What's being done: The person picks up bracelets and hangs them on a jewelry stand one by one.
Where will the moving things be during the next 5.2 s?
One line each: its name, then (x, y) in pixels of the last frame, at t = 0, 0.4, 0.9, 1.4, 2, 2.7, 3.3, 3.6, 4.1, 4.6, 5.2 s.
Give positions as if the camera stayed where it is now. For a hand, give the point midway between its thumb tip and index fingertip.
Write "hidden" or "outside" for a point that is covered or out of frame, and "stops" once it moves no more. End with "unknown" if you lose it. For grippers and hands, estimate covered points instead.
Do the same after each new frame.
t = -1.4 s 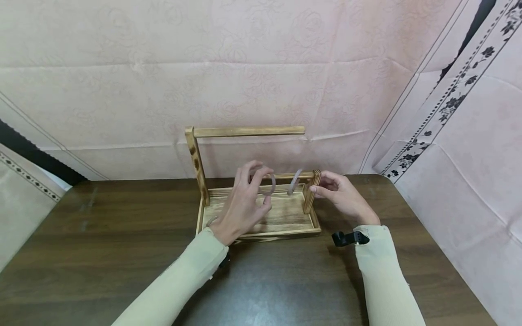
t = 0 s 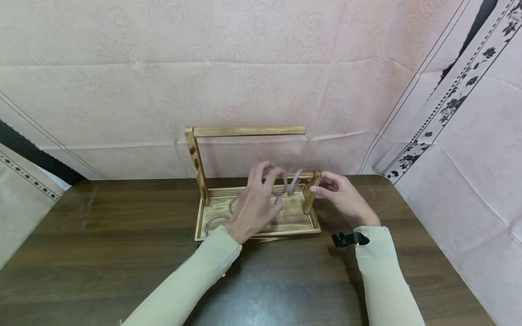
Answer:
left hand: (279, 186) (281, 185) (282, 184) (278, 186) (234, 186) (199, 172) (203, 168) (209, 170) (207, 178) (206, 181) (205, 183)
right hand: (309, 187) (309, 186) (309, 186) (308, 185) (313, 185) (314, 185) (315, 189) (316, 195) (314, 198) (305, 201) (287, 211)

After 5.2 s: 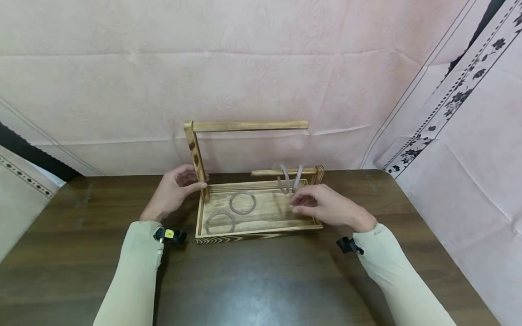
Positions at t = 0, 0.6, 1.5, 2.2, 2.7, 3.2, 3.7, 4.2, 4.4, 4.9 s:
right hand: (289, 208) (279, 214) (259, 215) (245, 216) (238, 217) stops

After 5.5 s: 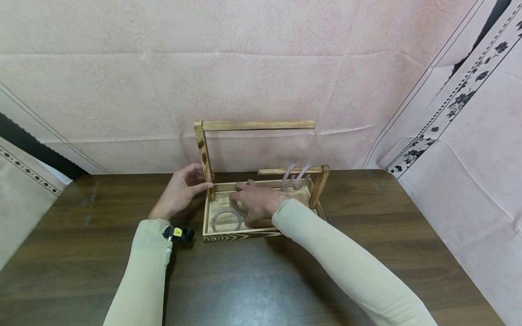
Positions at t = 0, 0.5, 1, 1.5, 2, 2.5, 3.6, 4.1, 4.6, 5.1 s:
translucent pale purple bangle: (244, 204) (244, 202) (245, 201) (247, 199) (247, 199) (247, 202) (242, 201) (244, 193) (249, 186) (251, 180)
right hand: (240, 216) (239, 215) (239, 209) (238, 208) (235, 208) (235, 215) (231, 211) (228, 201) (238, 192) (242, 185)

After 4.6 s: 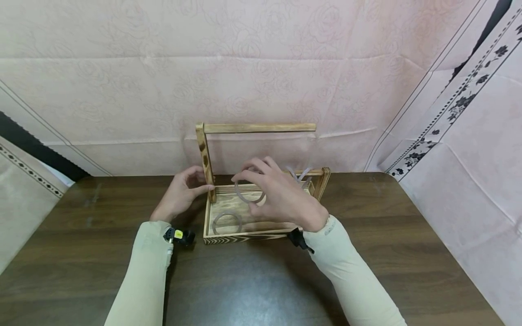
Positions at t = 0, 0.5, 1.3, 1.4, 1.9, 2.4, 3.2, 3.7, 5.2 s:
translucent pale purple bangle: (250, 188) (252, 182) (263, 170) (264, 169) (272, 164) (282, 160) (287, 157) (297, 156) (313, 149)
right hand: (239, 194) (243, 187) (255, 174) (256, 172) (262, 165) (269, 160) (276, 156) (285, 153) (301, 147)

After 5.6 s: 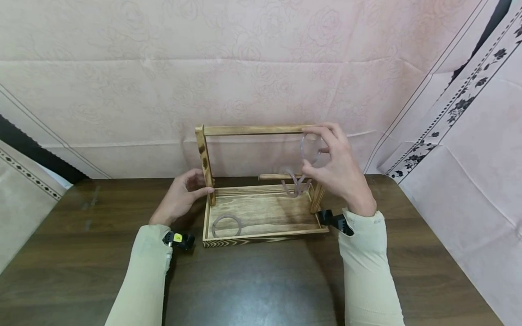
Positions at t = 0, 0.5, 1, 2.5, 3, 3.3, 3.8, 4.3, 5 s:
translucent pale purple bangle: (314, 149) (315, 146) (312, 143) (301, 137) (297, 135) (294, 135) (287, 137) (283, 137) (269, 138)
right hand: (302, 148) (306, 146) (305, 142) (294, 137) (290, 135) (287, 136) (281, 136) (276, 136) (262, 137)

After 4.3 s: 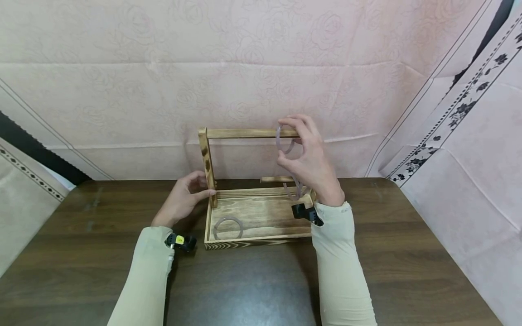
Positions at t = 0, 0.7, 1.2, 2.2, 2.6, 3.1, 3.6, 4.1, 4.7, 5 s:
translucent pale purple bangle: (285, 139) (272, 141) (264, 142) (248, 144) (242, 146) (240, 145) (240, 145) (241, 144) stops
right hand: (278, 139) (265, 140) (256, 141) (240, 143) (233, 146) (231, 148) (231, 149) (232, 149) (233, 155) (231, 159)

